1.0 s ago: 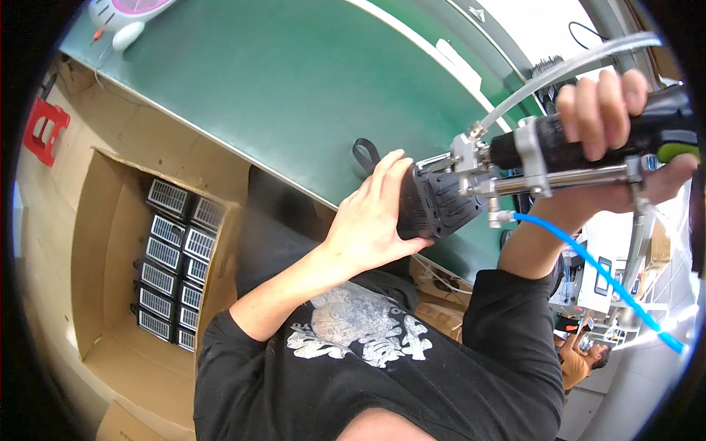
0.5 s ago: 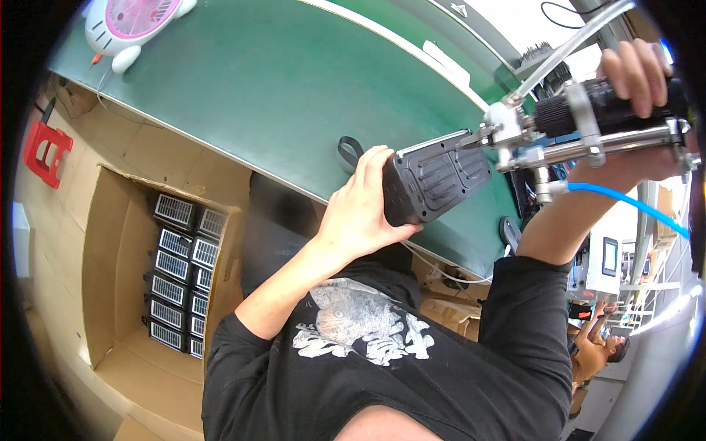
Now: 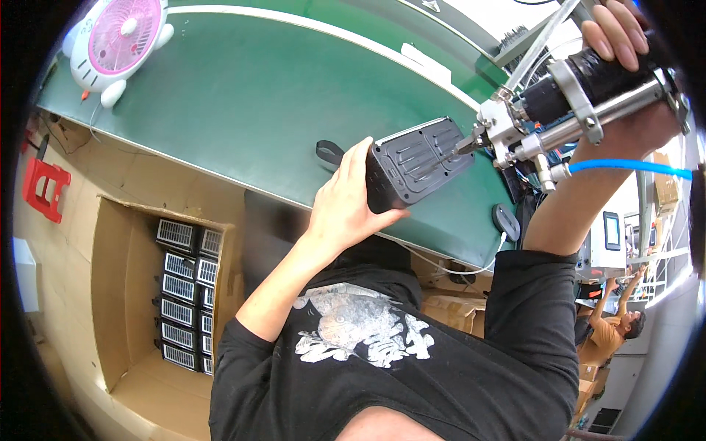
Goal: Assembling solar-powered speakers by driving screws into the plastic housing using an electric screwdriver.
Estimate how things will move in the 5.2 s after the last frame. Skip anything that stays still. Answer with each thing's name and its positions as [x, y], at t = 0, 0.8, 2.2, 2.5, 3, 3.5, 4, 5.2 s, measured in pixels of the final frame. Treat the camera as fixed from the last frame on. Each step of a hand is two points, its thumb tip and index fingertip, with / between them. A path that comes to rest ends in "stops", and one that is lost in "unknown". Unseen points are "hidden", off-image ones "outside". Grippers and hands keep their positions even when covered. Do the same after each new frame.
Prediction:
black solar-powered speaker: [419, 165] [411, 154] [414, 156] [414, 156] [400, 153] [400, 153] [401, 151] [331, 118]
black and green electric screwdriver: [579, 86] [567, 74] hidden [584, 120] [582, 112] [571, 123] [567, 122] [587, 118]
left hand: [398, 212]/[366, 135] [391, 199]/[379, 120] [385, 181]/[370, 123] [375, 164]/[367, 121] [374, 211]/[348, 118] [377, 197]/[347, 125] [372, 196]/[371, 159] [255, 130]/[297, 116]

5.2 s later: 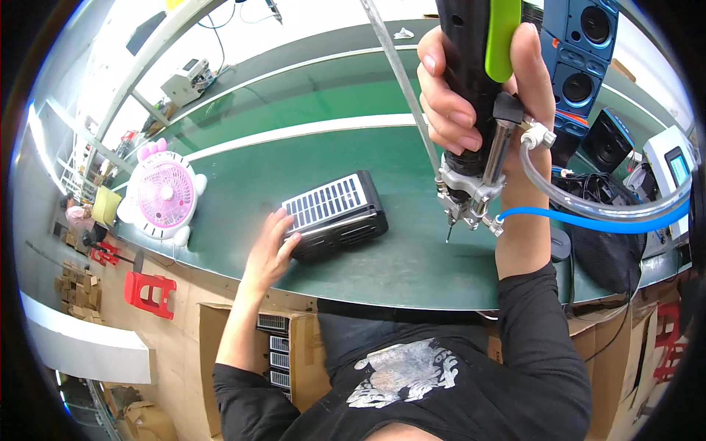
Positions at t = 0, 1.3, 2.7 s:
black and green electric screwdriver: [474, 110] [466, 120] [459, 115]
left hand: [285, 244]/[299, 232] [361, 216]/[356, 174] [347, 235]/[328, 166]
right hand: [547, 7]/[430, 53] [547, 19]/[435, 59] [526, 18]/[408, 55]

